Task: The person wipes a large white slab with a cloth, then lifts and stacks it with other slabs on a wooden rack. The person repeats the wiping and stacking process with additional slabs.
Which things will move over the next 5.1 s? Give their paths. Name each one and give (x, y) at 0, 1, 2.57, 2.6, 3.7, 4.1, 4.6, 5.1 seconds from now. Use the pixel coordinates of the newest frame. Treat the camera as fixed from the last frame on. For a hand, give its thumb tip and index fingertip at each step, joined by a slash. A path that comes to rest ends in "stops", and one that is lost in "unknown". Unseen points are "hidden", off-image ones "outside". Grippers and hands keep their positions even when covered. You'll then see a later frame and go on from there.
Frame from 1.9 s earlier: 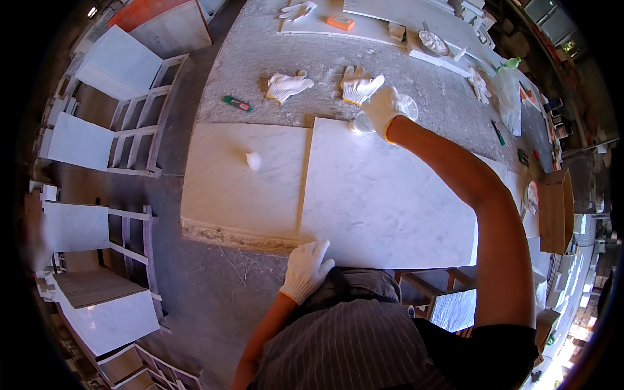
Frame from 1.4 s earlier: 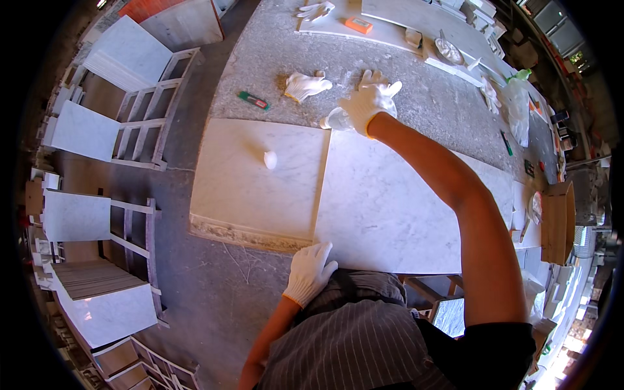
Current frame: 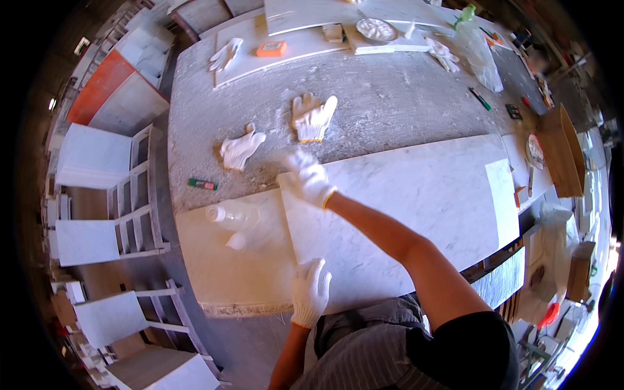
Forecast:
white knit glove used as a wiping cloth: (312, 117) (379, 177) (315, 177) (310, 178) (348, 176) (470, 148) (498, 150) (371, 170)
left hand: (329, 275)/(322, 262) (355, 212)/(353, 202) (367, 223)/(367, 216) (367, 223)/(367, 215) (353, 239)/(358, 228) (343, 239)/(348, 232) (350, 239)/(354, 228) (361, 242)/(364, 227)
right hand: (279, 181)/(278, 150) (378, 181)/(381, 171) (316, 179)/(313, 172) (312, 178)/(309, 174) (348, 174)/(349, 168) (468, 145)/(470, 143) (491, 143)/(495, 135) (370, 168)/(369, 160)

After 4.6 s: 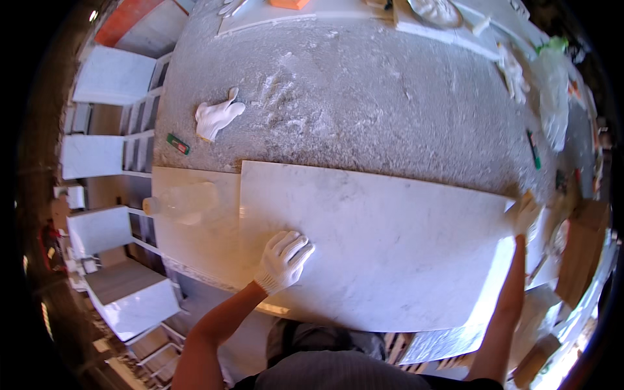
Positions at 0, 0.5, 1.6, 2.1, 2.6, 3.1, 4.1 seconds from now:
white knit glove used as a wiping cloth: (525, 208) (356, 186) (460, 191) (520, 201) (453, 198) (278, 176) (516, 205)
left hand: (303, 255)/(310, 247) (315, 262)/(322, 250) (302, 254)/(308, 246) (298, 254)/(305, 247) (309, 259)/(316, 248) (316, 262)/(320, 247) (293, 255)/(298, 247)
right hand: (521, 196)/(529, 190) (356, 183)/(359, 174) (462, 191)/(467, 189) (522, 192)/(524, 191) (451, 199)/(463, 188) (281, 175)/(288, 168) (520, 200)/(522, 202)

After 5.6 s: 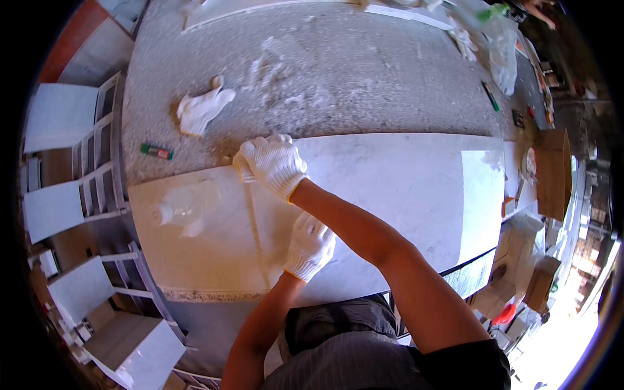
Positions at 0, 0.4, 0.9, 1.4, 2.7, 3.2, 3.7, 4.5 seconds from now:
white knit glove used as a wiping cloth: (249, 162) (440, 141) (492, 143) (411, 140) (492, 146) (443, 140) (254, 161) (472, 142)
left hand: (331, 232)/(336, 219) (322, 233)/(327, 221) (318, 230)/(323, 221) (327, 231)/(333, 218) (315, 230)/(320, 221) (323, 231)/(329, 218) (329, 231)/(331, 218) (316, 232)/(322, 222)
right hand: (254, 159)/(255, 153) (439, 138)/(444, 136) (494, 138)/(496, 143) (410, 137)/(416, 133) (495, 142)/(496, 146) (444, 135)/(448, 137) (255, 166)/(258, 154) (474, 138)/(476, 138)

